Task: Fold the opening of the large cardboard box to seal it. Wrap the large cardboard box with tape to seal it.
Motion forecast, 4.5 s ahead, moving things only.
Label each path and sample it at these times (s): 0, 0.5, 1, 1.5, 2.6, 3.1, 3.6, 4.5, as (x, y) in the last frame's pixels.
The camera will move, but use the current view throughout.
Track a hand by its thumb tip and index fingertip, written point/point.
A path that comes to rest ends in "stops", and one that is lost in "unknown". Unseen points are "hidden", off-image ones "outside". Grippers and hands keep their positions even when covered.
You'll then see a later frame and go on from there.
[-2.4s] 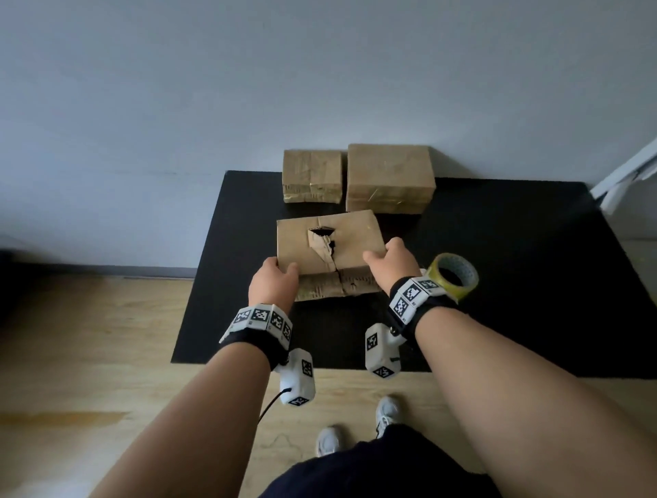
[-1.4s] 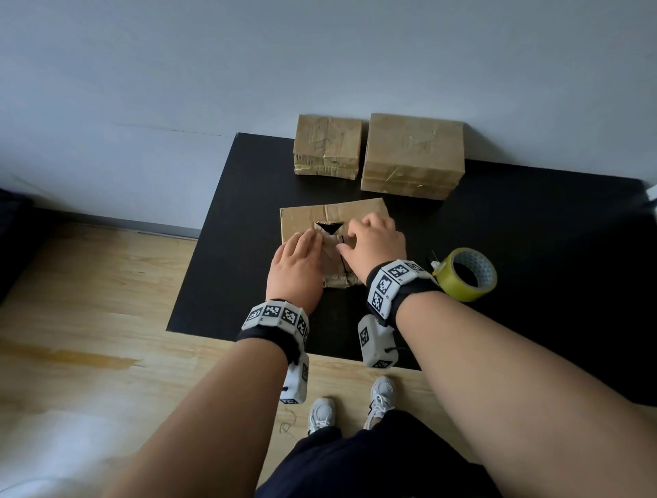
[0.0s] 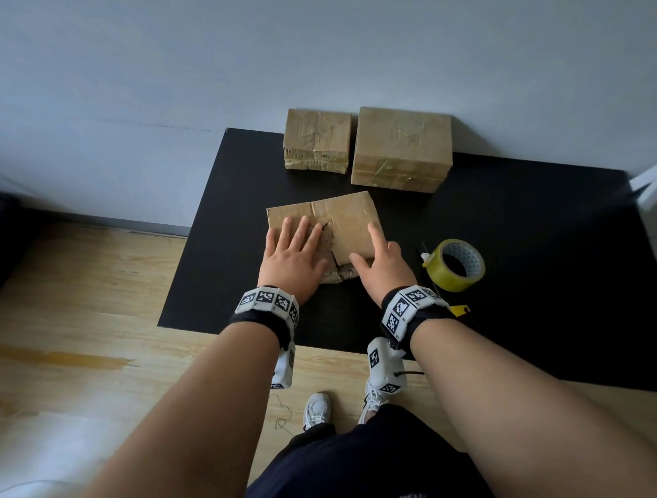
torn cardboard box: (326, 234) (332, 226) (342, 229) (339, 229) (336, 228) stops
yellowish tape roll: (455, 265) (455, 265) (455, 265) (455, 265) (455, 265) (459, 265) (460, 261) (448, 225)
left hand: (326, 257)/(318, 220) (341, 261)/(320, 220) (322, 230)/(309, 206) (321, 242)/(314, 217) (334, 249)/(348, 212) (413, 259)/(424, 228) (414, 261)/(418, 237) (426, 209)/(425, 210)
right hand: (354, 254)/(372, 223) (371, 240)/(381, 215) (372, 244)/(387, 236) (362, 242)/(378, 214) (404, 245)/(409, 222) (471, 272)/(475, 251) (472, 272)/(454, 266) (469, 232)/(456, 221)

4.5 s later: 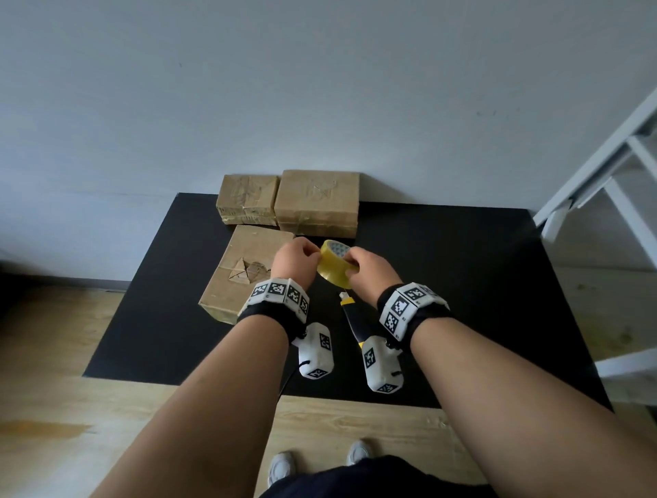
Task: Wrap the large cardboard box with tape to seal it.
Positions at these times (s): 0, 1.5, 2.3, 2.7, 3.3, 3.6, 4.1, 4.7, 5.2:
torn cardboard box: (246, 270) (246, 270) (272, 287) (291, 290) stops
yellowish tape roll: (337, 264) (297, 283) (310, 310) (350, 320) (350, 342) (341, 335) (305, 313) (299, 299) (308, 321)
left hand: (315, 251)/(317, 252) (272, 239)/(285, 239) (242, 298)/(233, 295) (277, 306)/(271, 295) (320, 288)/(318, 297) (307, 276)/(305, 289) (261, 259)/(261, 268) (235, 234)/(235, 247) (242, 234)/(238, 247)
right hand: (350, 269)/(342, 260) (301, 253)/(303, 261) (315, 279)/(322, 289) (354, 285)/(357, 293) (335, 294)/(344, 297) (324, 291)/(346, 315) (299, 292)/(306, 310) (295, 277)/(307, 286) (311, 289)/(317, 301)

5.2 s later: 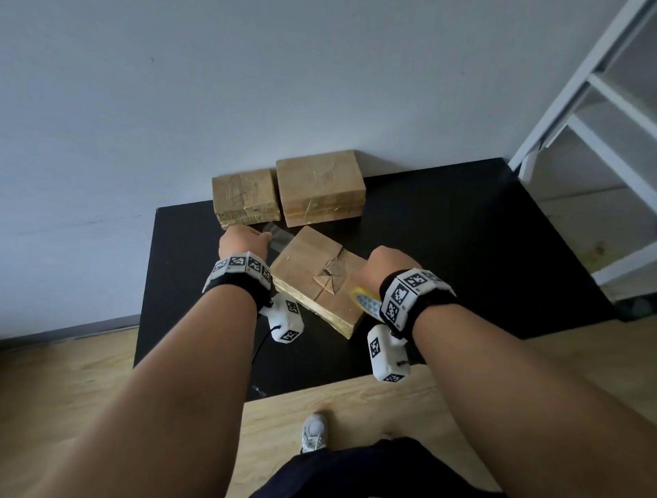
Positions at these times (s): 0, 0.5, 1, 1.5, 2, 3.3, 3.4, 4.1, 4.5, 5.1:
yellowish tape roll: (369, 300) (358, 296) (360, 298) (363, 297) (378, 304) (386, 320) stops
left hand: (267, 233)/(265, 247) (276, 245)/(270, 257) (277, 255)/(266, 266) (296, 255)/(294, 242) (305, 285)/(298, 257) (343, 295)/(338, 265) (345, 297)/(336, 269) (348, 301)/(332, 268) (326, 282)/(306, 256) (369, 319)/(340, 273)
right hand: (360, 270)/(370, 279) (354, 268)/(361, 275) (353, 269)/(362, 276) (349, 265)/(365, 274) (364, 276)/(376, 291) (381, 301)/(396, 317) stops

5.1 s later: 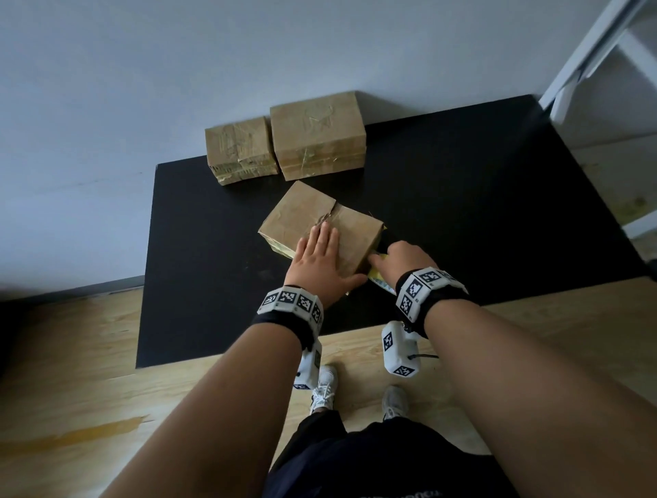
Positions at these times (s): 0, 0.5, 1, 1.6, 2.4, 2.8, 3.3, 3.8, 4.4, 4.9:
torn cardboard box: (321, 232) (307, 223) (284, 208) (277, 194) (275, 202) (271, 202) (276, 203) (271, 202) stops
yellowish tape roll: (381, 276) (373, 251) (337, 217) (340, 213) (324, 209) (318, 203) (321, 205) (316, 199) (319, 188) (319, 188)
left hand: (361, 272)/(334, 226) (339, 240)/(320, 204) (298, 205)/(284, 185) (267, 186)/(272, 183) (243, 194)/(250, 192) (281, 198)/(266, 169) (286, 197)/(285, 172) (283, 192)/(285, 165) (287, 183)/(280, 178) (288, 184)/(280, 175)
right hand: (371, 254)/(388, 269) (351, 225)/(372, 242) (324, 184)/(345, 205) (326, 192)/(347, 209) (306, 186)/(328, 200) (303, 183)/(322, 194) (317, 183)/(310, 186) (309, 178)/(310, 179) (385, 257)/(396, 235) (382, 251)/(393, 237)

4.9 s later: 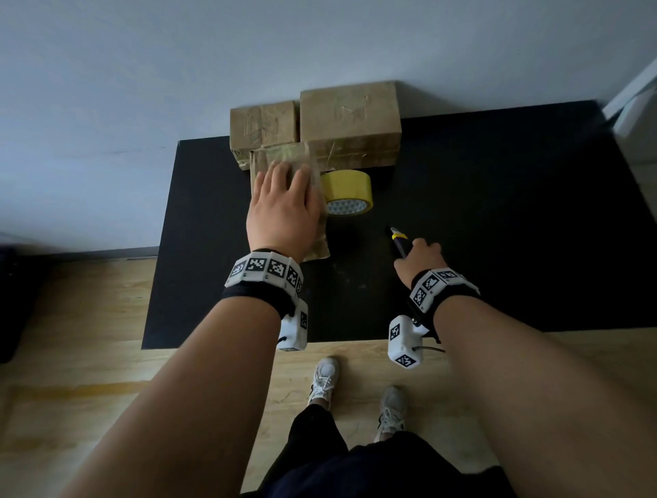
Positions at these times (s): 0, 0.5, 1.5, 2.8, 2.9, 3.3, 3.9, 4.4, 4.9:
yellowish tape roll: (346, 192) (346, 192) (346, 192) (346, 192) (346, 192) (342, 198) (352, 200) (376, 195) (386, 205)
yellow and black utility knife: (403, 246) (360, 196) (367, 215) (410, 262) stops
left hand: (311, 185)/(304, 173) (308, 184)/(304, 167) (308, 184)/(304, 167) (306, 184)/(302, 169) (307, 184)/(302, 168) (302, 193)/(304, 177) (328, 194)/(308, 186) (323, 193)/(307, 175) (318, 186)/(311, 166)
right hand: (403, 262)/(417, 247) (351, 194)/(361, 170) (358, 209)/(356, 202) (391, 197)/(398, 188) (374, 167)/(381, 161) (338, 189)/(339, 190) (337, 187)/(343, 192) (364, 180)/(369, 185) (375, 187)/(380, 193)

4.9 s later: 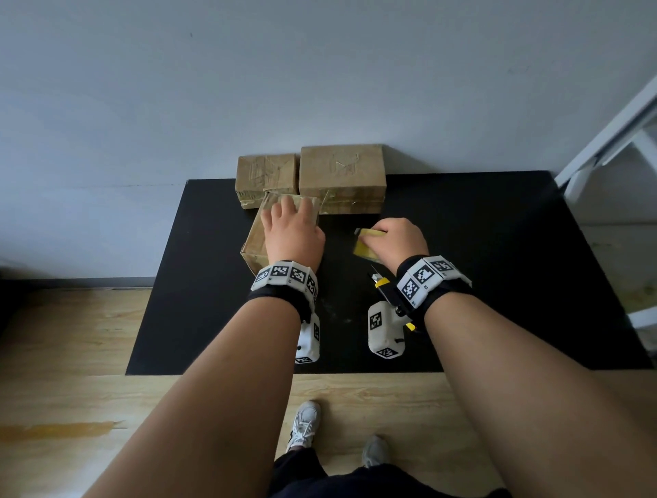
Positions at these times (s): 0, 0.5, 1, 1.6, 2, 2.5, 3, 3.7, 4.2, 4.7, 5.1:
torn cardboard box: (280, 236) (293, 246) (307, 259) (308, 277) (307, 277) (307, 276) (308, 272) (311, 280) (310, 278) stops
yellowish tape roll: (370, 244) (373, 245) (389, 252) (382, 285) (403, 290) (410, 286) stops
left hand: (312, 225)/(307, 209) (324, 242)/(263, 204) (332, 299)/(321, 245) (323, 296)/(290, 270) (317, 290)/(291, 270) (299, 292)/(291, 271) (296, 277)/(286, 272) (307, 271)/(307, 283) (294, 273)/(303, 289) (288, 264)/(288, 264) (292, 261)/(297, 266)
right hand: (361, 229)/(366, 235) (365, 227)/(370, 237) (386, 235)/(392, 254) (387, 273)/(388, 280) (404, 295)/(402, 290) (363, 292)/(348, 287) (340, 277)/(341, 261) (322, 273)/(331, 273) (322, 269)/(332, 268) (317, 255)/(326, 265) (324, 258)/(325, 277)

